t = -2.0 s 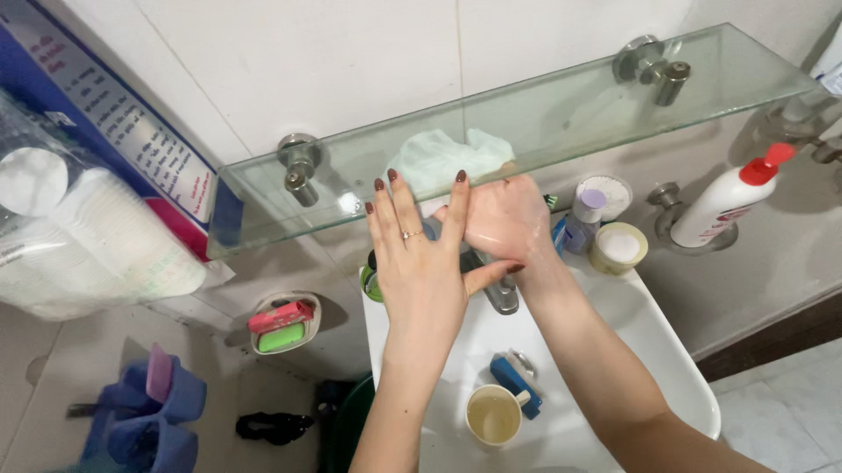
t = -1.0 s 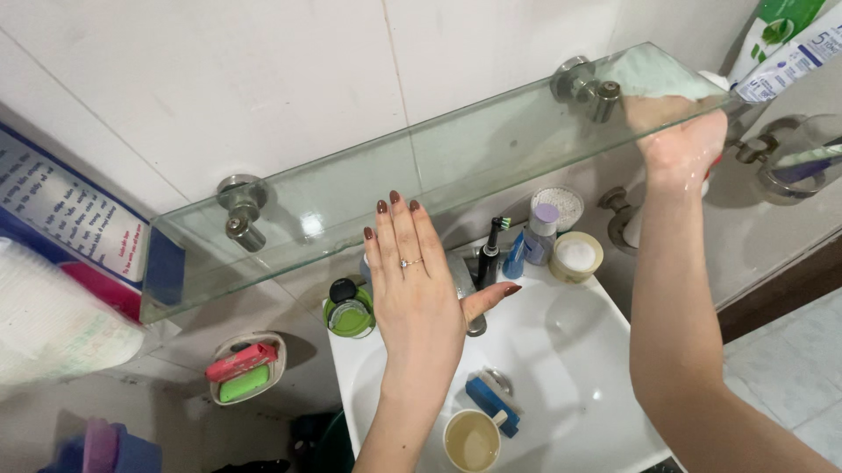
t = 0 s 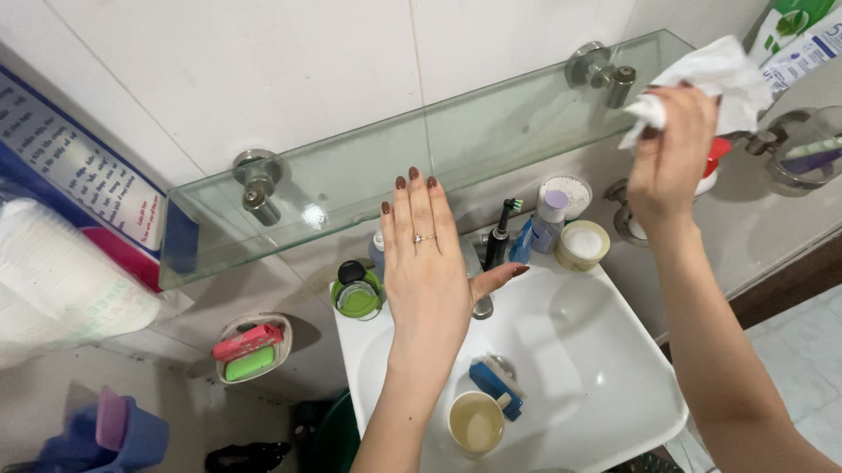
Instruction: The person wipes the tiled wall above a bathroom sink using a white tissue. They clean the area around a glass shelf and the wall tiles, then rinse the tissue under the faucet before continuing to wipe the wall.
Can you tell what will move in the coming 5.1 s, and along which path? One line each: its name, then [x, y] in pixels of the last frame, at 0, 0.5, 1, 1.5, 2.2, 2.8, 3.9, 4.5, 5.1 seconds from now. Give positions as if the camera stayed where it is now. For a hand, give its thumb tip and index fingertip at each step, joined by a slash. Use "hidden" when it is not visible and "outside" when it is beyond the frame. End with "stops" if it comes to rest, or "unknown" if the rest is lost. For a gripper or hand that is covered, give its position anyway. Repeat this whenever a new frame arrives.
white tissue: [710, 81] [575, 128] [745, 64] [513, 140] [203, 240] [295, 206] [648, 37] [707, 95] [450, 164]
left hand: [524, 267]/[429, 184] [522, 268]/[428, 186] [525, 269]/[427, 185] [522, 267]/[423, 186] [396, 248]/[327, 216] [467, 251]/[375, 196] [496, 234]/[417, 186] [489, 234]/[421, 187] [467, 247]/[389, 196]
right hand: [643, 127]/[647, 97] [565, 149]/[553, 141] [709, 99]/[695, 86] [498, 173]/[486, 161] [289, 251]/[265, 230] [334, 242]/[305, 220] [661, 44]/[661, 31] [725, 96]/[725, 95] [433, 222]/[410, 185]

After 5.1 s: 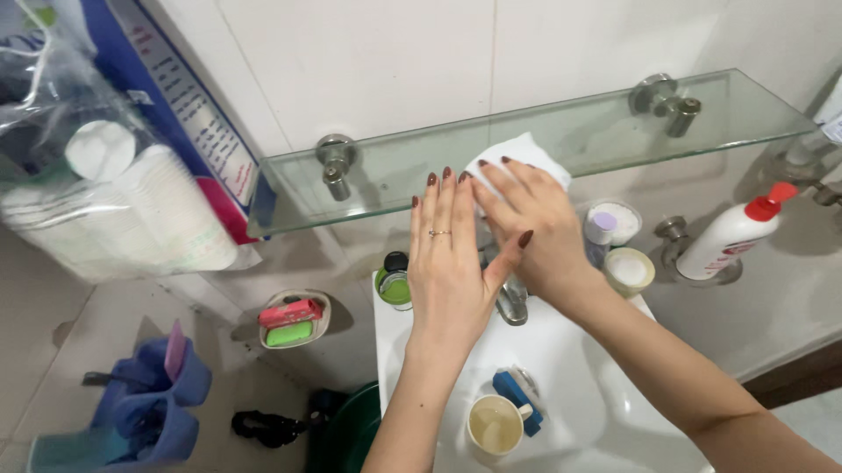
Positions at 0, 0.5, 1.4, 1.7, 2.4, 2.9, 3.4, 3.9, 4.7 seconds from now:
white tissue: [520, 163] [278, 204] [396, 155] [530, 64] [449, 5] outside [437, 73] [308, 89] [272, 105]
left hand: [527, 237]/[463, 181] [485, 223]/[443, 190] [449, 215]/[412, 181] [473, 217]/[432, 182] [475, 224]/[433, 184] [477, 219]/[432, 180] [477, 220]/[431, 180] [471, 215]/[430, 176] [455, 213]/[426, 172]
right hand: [493, 214]/[480, 177] [286, 238]/[242, 223] [424, 187]/[388, 167] [537, 67]/[532, 47] [454, 73]/[420, 28] [431, 61]/[380, 42] [482, 106]/[430, 103] [360, 126]/[312, 119] [311, 134]/[271, 129]

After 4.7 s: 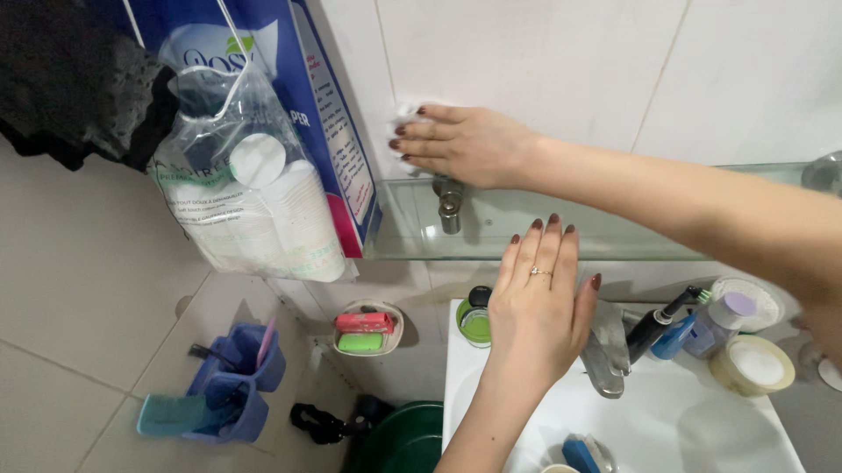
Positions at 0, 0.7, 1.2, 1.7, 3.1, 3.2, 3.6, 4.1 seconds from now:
white tissue: [412, 134] [385, 60] [375, 96] [410, 73] [465, 49] [457, 107] [510, 117] [540, 45]
left hand: [592, 279]/[570, 232] [601, 285]/[572, 231] [595, 282]/[570, 230] [597, 284]/[570, 230] [594, 297]/[571, 238] stops
right hand: [442, 166]/[404, 156] [419, 129]/[381, 110] [411, 144]/[373, 127] [438, 112]/[396, 89] [488, 115]/[444, 87] [489, 140]/[440, 124] [542, 150]/[493, 133] [573, 97]/[517, 87]

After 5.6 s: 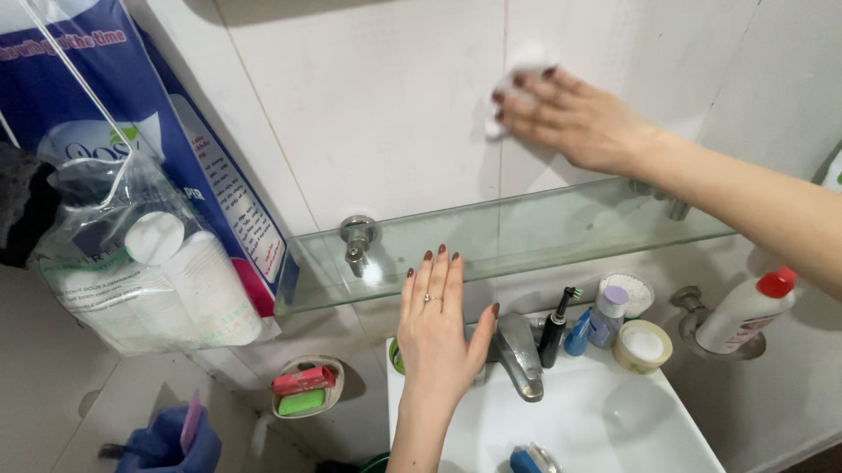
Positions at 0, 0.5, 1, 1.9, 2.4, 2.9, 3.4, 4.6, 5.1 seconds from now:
white tissue: [520, 92] [512, 144] [581, 81] [623, 84] [687, 20] [679, 54] [663, 68] [720, 108] [717, 86]
left hand: [488, 306]/[453, 258] [605, 318]/[560, 259] [627, 285]/[586, 245] [635, 267]/[607, 225] [630, 271]/[604, 227] [628, 272]/[602, 227] [626, 270]/[602, 227] [625, 274]/[605, 229] [625, 278]/[604, 232]
right hand: [555, 134]/[508, 120] [546, 175]/[502, 170] [605, 135]/[562, 114] [627, 147]/[615, 99] [625, 99]/[664, 28] [620, 115]/[668, 43] [610, 130]/[660, 61] [656, 103]/[737, 87] [627, 101]/[722, 61]

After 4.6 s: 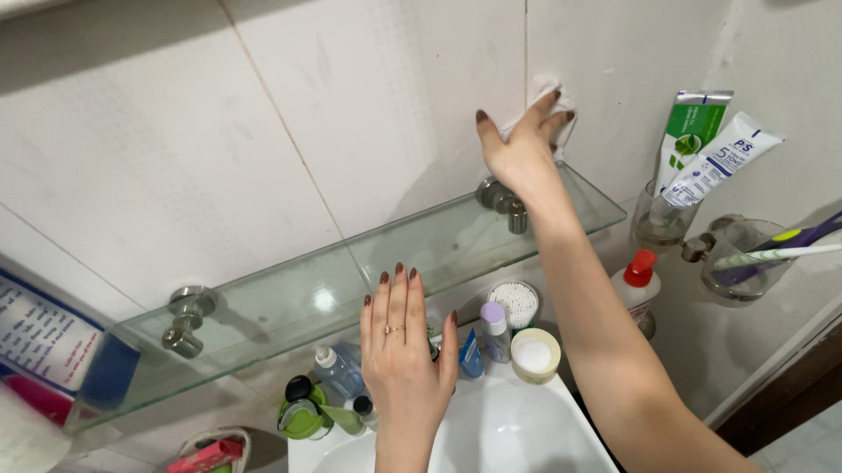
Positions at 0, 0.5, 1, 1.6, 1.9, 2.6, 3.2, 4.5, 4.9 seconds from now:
white tissue: [542, 116] [525, 98] [539, 69] [452, 74] [541, 103] [513, 39] [551, 44] [479, 64] [483, 95]
right hand: [479, 118]/[557, 91] [444, 123]/[525, 70] [459, 89]/[542, 44] [402, 148]/[448, 66] [461, 104]/[548, 69] [435, 90]/[515, 15] [465, 86]/[535, 19] [414, 121]/[474, 37] [424, 150]/[481, 69]

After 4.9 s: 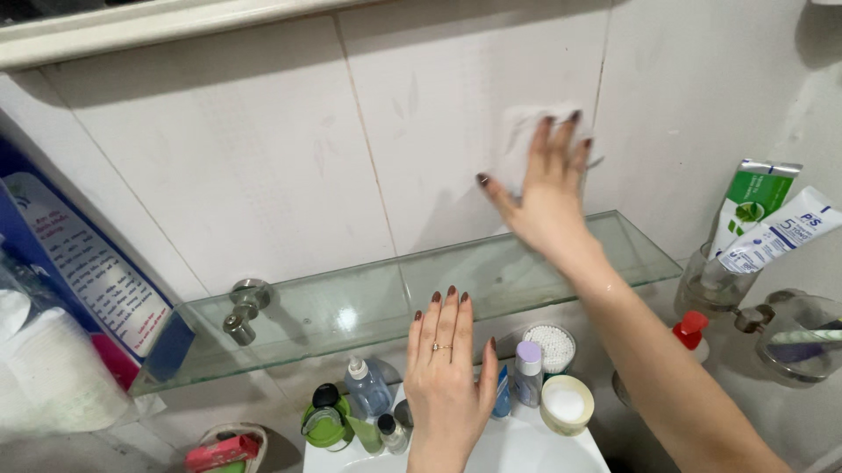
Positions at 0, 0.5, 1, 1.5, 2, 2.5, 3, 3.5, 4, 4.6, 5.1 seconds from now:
white tissue: [546, 135] [579, 68] [555, 140] [505, 99] [506, 63] [470, 106] [524, 91] [512, 97] [502, 101] [517, 79] [448, 94]
right hand: [482, 178]/[547, 112] [503, 114]/[573, 47] [489, 185]/[557, 120] [446, 159]/[522, 79] [447, 137]/[510, 50] [434, 164]/[480, 77] [459, 155]/[519, 71] [455, 158]/[513, 76] [456, 154]/[514, 73] [450, 142]/[516, 63] [412, 163]/[434, 83]

